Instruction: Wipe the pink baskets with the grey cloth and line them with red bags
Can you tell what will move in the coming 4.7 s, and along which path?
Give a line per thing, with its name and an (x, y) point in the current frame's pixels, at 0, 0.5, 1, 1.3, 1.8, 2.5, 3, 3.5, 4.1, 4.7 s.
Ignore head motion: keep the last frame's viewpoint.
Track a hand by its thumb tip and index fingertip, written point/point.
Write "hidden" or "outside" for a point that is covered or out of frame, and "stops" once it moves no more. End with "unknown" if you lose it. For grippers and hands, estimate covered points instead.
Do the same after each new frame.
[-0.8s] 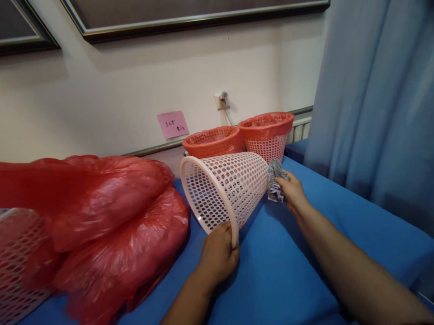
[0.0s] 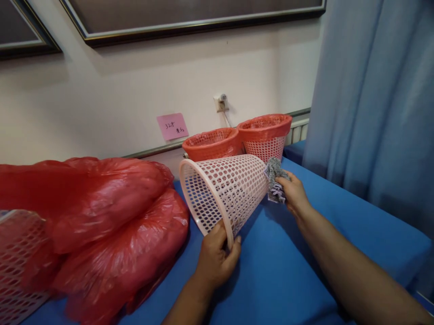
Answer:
grey cloth: (275, 179) (250, 185) (243, 204) (257, 180) (238, 205) (243, 203) (276, 177) (255, 181) (235, 215) (252, 185)
left hand: (238, 238)/(243, 224) (236, 238)/(243, 224) (243, 239)/(245, 232) (233, 230)/(239, 219) (235, 235)/(244, 227) (243, 241)/(246, 226) (233, 238)/(239, 240) (230, 245)/(239, 240) (233, 236)/(235, 225) (233, 233)/(238, 224)
right hand: (274, 177)/(274, 169) (260, 203)/(253, 187) (252, 227)/(242, 209) (263, 195)/(260, 179) (251, 224)/(238, 206) (252, 226)/(242, 206) (274, 178)/(275, 168) (262, 196)/(258, 181) (246, 243)/(232, 226) (258, 202)/(254, 184)

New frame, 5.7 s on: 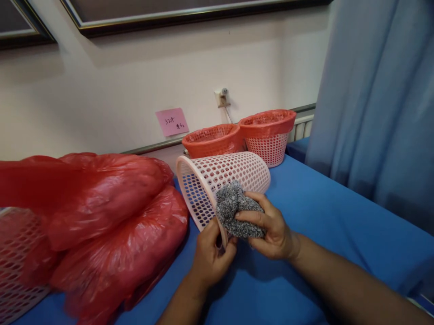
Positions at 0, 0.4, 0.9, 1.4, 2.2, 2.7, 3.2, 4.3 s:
grey cloth: (237, 210) (276, 176) (239, 216) (274, 177) (274, 178) (263, 177) (240, 206) (277, 178)
left hand: (234, 237)/(239, 232) (227, 236)/(234, 220) (234, 239)/(242, 232) (235, 240)/(239, 242) (230, 232)/(235, 227) (235, 233)/(241, 227) (236, 238)/(244, 235) (232, 235)/(239, 225)
right hand: (252, 240)/(235, 223) (274, 180)/(275, 170) (249, 236)/(235, 218) (272, 181)/(274, 168) (274, 179)/(277, 168) (266, 189)/(263, 174) (251, 233)/(237, 214) (275, 175)/(279, 168)

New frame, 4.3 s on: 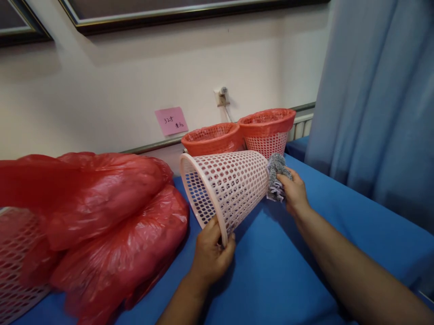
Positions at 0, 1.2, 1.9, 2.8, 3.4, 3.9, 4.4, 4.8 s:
grey cloth: (277, 176) (238, 203) (271, 175) (238, 205) (275, 178) (241, 196) (235, 207) (236, 202)
left hand: (232, 233)/(239, 223) (233, 236)/(240, 227) (227, 238)/(231, 242) unknown
right hand: (275, 174)/(279, 167) (253, 222)/(240, 199) (269, 184)/(271, 165) (250, 232)/(233, 212) (271, 181)/(277, 167) (253, 215)/(243, 196) (248, 224)/(234, 205) (250, 220)/(238, 201)

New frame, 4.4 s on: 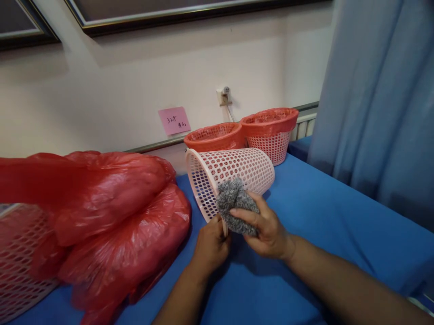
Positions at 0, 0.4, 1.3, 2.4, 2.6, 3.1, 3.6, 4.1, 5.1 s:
pink mesh basket: (227, 181) (229, 182) (226, 185) (223, 187) (220, 188) (225, 186) (226, 186) (220, 189) (222, 186)
grey cloth: (237, 206) (237, 201) (257, 179) (274, 178) (243, 194) (277, 177) (232, 217) (262, 177) (239, 213)
left hand: (229, 232)/(236, 232) (224, 223)/(229, 221) (231, 230)/(239, 229) (228, 225)/(232, 220) (234, 228)/(239, 221) (235, 230)/(242, 229) (226, 226)/(228, 216) (233, 230)/(238, 225) (237, 234)/(240, 231)
right hand: (249, 223)/(236, 204) (251, 219)/(239, 200) (261, 198)/(258, 179) (271, 181)/(275, 166) (254, 215)/(244, 196) (273, 180)/(276, 166) (249, 238)/(231, 226) (263, 195)/(262, 176) (252, 244)/(234, 227)

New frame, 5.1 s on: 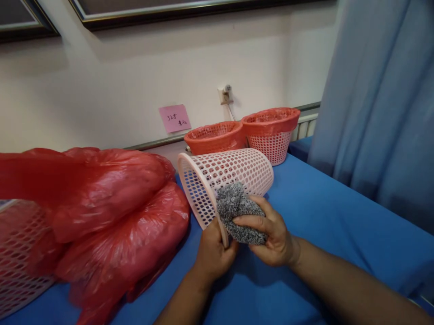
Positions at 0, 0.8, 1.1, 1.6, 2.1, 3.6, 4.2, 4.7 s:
grey cloth: (239, 213) (235, 217) (270, 178) (245, 195) (239, 203) (267, 177) (272, 176) (243, 199)
left hand: (236, 234)/(240, 231) (234, 233)/(235, 234) (231, 229)/(234, 229) (230, 228)/(237, 220) (234, 230)/(240, 227) (227, 226)/(234, 214) (230, 228)/(241, 222) (218, 224)/(223, 216)
right hand: (251, 244)/(233, 227) (250, 240)/(232, 221) (268, 186)/(269, 171) (254, 213)/(246, 194) (252, 221)/(240, 200) (264, 186)/(266, 171) (269, 182)/(270, 169) (255, 215)/(243, 197)

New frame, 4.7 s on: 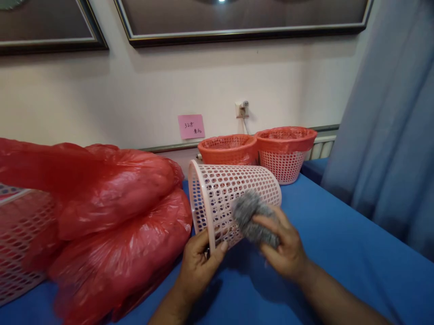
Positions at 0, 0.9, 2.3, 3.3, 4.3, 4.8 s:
pink mesh basket: (232, 200) (227, 204) (233, 202) (229, 208) (231, 211) (232, 211)
grey cloth: (254, 218) (277, 200) (245, 243) (274, 200) (290, 195) (262, 241)
left hand: (225, 243)/(231, 234) (240, 253)/(250, 242) (234, 253)/(239, 235) (241, 262)/(246, 266) (246, 266)/(251, 262) (253, 278)/(258, 268)
right hand: (267, 238)/(255, 216) (276, 210)/(276, 194) (264, 276)/(241, 255) (277, 216)/(277, 198) (288, 200)/(289, 187) (278, 274)/(260, 250)

